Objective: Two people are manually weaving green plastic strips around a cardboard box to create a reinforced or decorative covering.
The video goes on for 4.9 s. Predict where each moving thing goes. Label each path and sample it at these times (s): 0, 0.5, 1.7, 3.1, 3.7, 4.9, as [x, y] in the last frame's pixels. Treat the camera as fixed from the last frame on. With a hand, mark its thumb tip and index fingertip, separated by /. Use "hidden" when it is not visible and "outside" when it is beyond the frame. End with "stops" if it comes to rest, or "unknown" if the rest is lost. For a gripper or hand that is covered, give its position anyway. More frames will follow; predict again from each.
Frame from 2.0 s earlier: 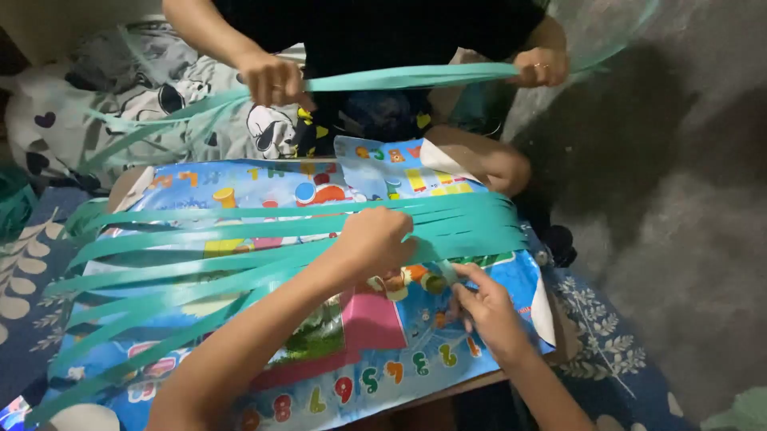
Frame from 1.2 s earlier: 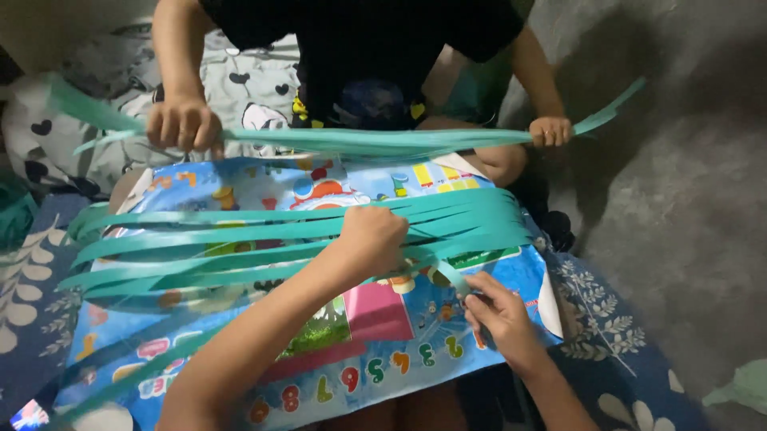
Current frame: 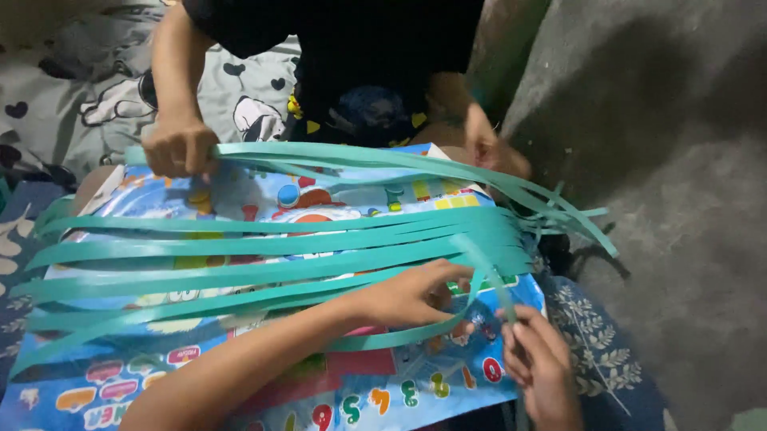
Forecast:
single light green plastic strip: [502, 296] [479, 366] [449, 306] [484, 325] [489, 325] [479, 330]
left hand: [464, 323]/[477, 280] [482, 324]/[468, 307] [421, 269]/[397, 255] [411, 278]/[398, 258] [406, 259]/[396, 261] [398, 285]/[398, 260]
right hand: [515, 324]/[495, 313] [499, 374]/[487, 367] [449, 367]/[460, 325] [511, 369]/[514, 355] [520, 379]/[526, 365] [508, 385]/[516, 369]

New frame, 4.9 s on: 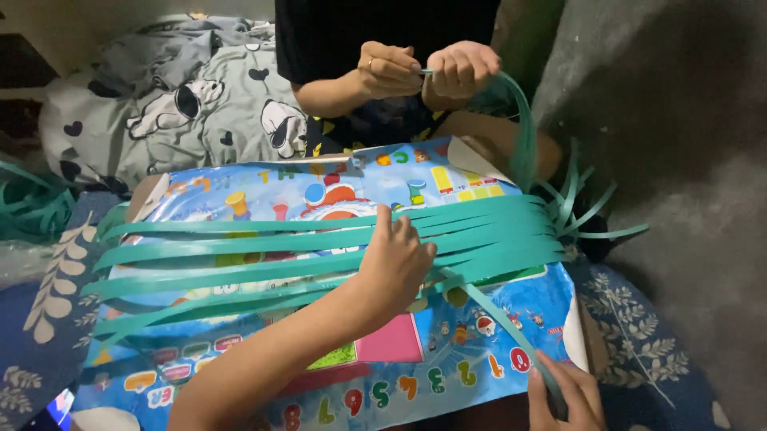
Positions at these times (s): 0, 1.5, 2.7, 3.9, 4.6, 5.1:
single light green plastic strip: [501, 318] [491, 329] [488, 312] [484, 317] [454, 317] [455, 317]
left hand: [417, 276]/[417, 252] [437, 272]/[440, 252] [427, 265]/[450, 254] [427, 255]/[443, 249] [411, 253]/[426, 247] [415, 253]/[420, 243]
right hand: [531, 372]/[539, 357] [499, 355]/[507, 343] [507, 344]/[512, 338] [496, 364]/[499, 343] [482, 383]/[482, 346] [480, 383]/[479, 345]

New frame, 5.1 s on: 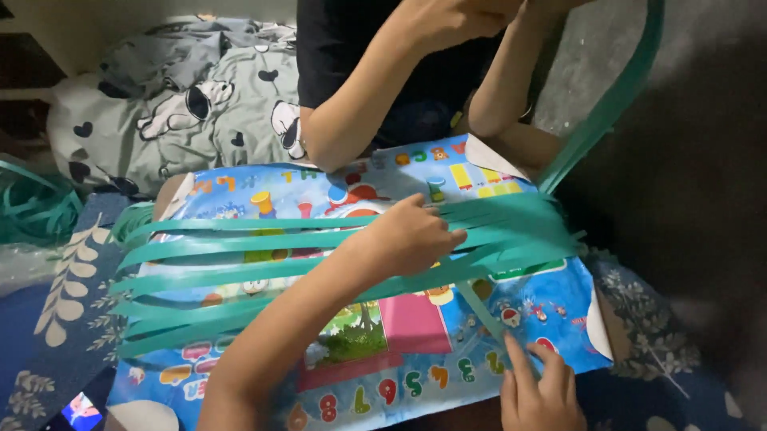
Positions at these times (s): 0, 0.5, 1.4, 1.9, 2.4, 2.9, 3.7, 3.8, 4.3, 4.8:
single light green plastic strip: [482, 311] [495, 304] [502, 328] [508, 314] [486, 283] [478, 288] [472, 289] [474, 287] [470, 287] [466, 285]
left hand: [444, 249]/[449, 239] [411, 207]/[412, 217] [442, 229]/[434, 238] [425, 235]/[452, 231] [424, 235]/[456, 229] [435, 230]/[454, 228] [427, 233]/[439, 231] [420, 235]/[436, 232] [423, 247]/[425, 241] [428, 250]/[431, 231]
right hand: [509, 375]/[507, 338] [512, 365]/[523, 336] [541, 409]/[539, 376] [536, 404]/[543, 373] [483, 338]/[488, 304] [482, 329]/[481, 310] [477, 329]/[479, 303] [480, 330]/[482, 304] [471, 328]/[479, 306] [466, 327]/[477, 302]

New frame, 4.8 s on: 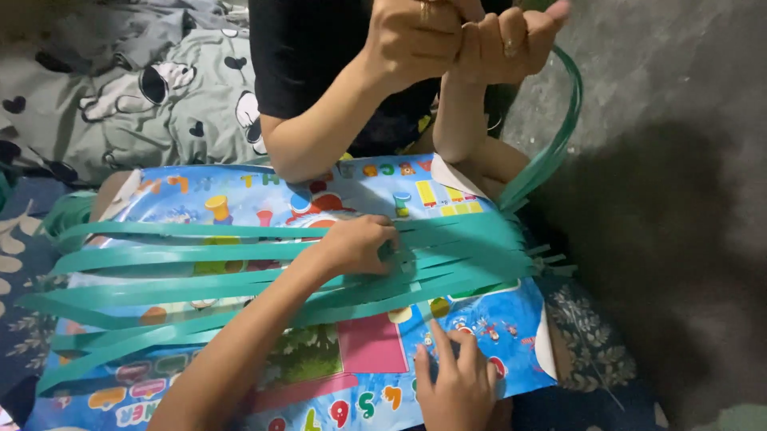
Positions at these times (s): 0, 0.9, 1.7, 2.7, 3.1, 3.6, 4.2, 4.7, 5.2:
left hand: [388, 269]/[393, 249] [387, 250]/[392, 251] [398, 262]/[397, 257] [383, 273]/[405, 250] [388, 251]/[397, 257] [402, 265]/[410, 265] [399, 270]/[406, 267] [396, 244]/[403, 251] [401, 266]/[404, 267]
right hand: [420, 349]/[433, 324] [420, 343]/[436, 324] [428, 350]/[440, 326] [435, 347]/[436, 333] [434, 351]/[434, 332] [433, 351]/[436, 330] [432, 352]/[435, 332] [431, 352]/[434, 330] [439, 354]/[437, 336]

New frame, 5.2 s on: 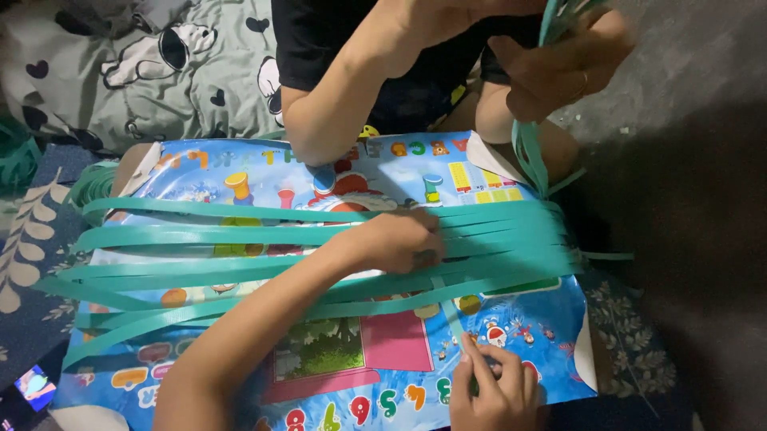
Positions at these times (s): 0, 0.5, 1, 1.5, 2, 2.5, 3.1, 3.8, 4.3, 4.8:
left hand: [432, 259]/[434, 259] [435, 260]/[435, 267] [439, 264]/[439, 274] [447, 279]/[431, 271] [425, 268]/[440, 274] [421, 266]/[442, 271] [437, 264]/[450, 267] [426, 250]/[438, 246] [431, 246]/[444, 241] [426, 245]/[432, 242]
right hand: [468, 356]/[466, 337] [457, 353]/[463, 328] [457, 353]/[464, 328] [457, 353]/[464, 330] [466, 353]/[467, 329] [466, 353]/[467, 331] [462, 352]/[472, 329] [469, 371]/[478, 340] [464, 372]/[479, 340] [461, 371]/[476, 339]

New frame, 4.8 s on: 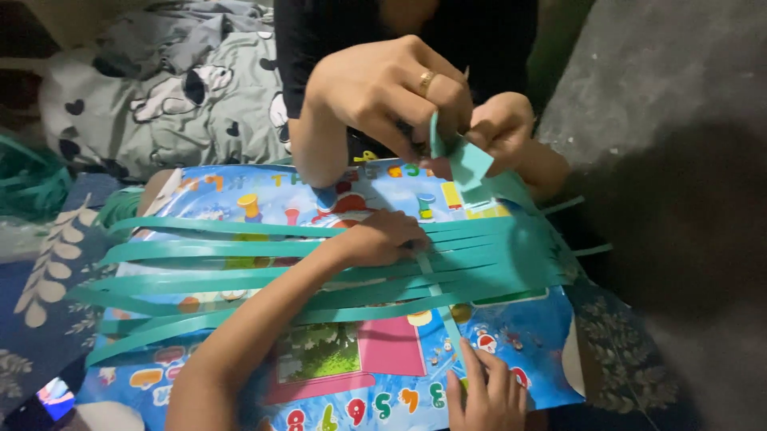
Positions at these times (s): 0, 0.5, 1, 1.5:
single light green plastic strip: [446, 316] [446, 331] [450, 352] [538, 386]
left hand: [414, 254]/[420, 251] [413, 245]/[423, 239] [410, 240]/[410, 240] [434, 275]/[427, 279]
right hand: [450, 372]/[464, 342] [455, 399]/[461, 368] [478, 425]/[491, 387] outside/[547, 430]

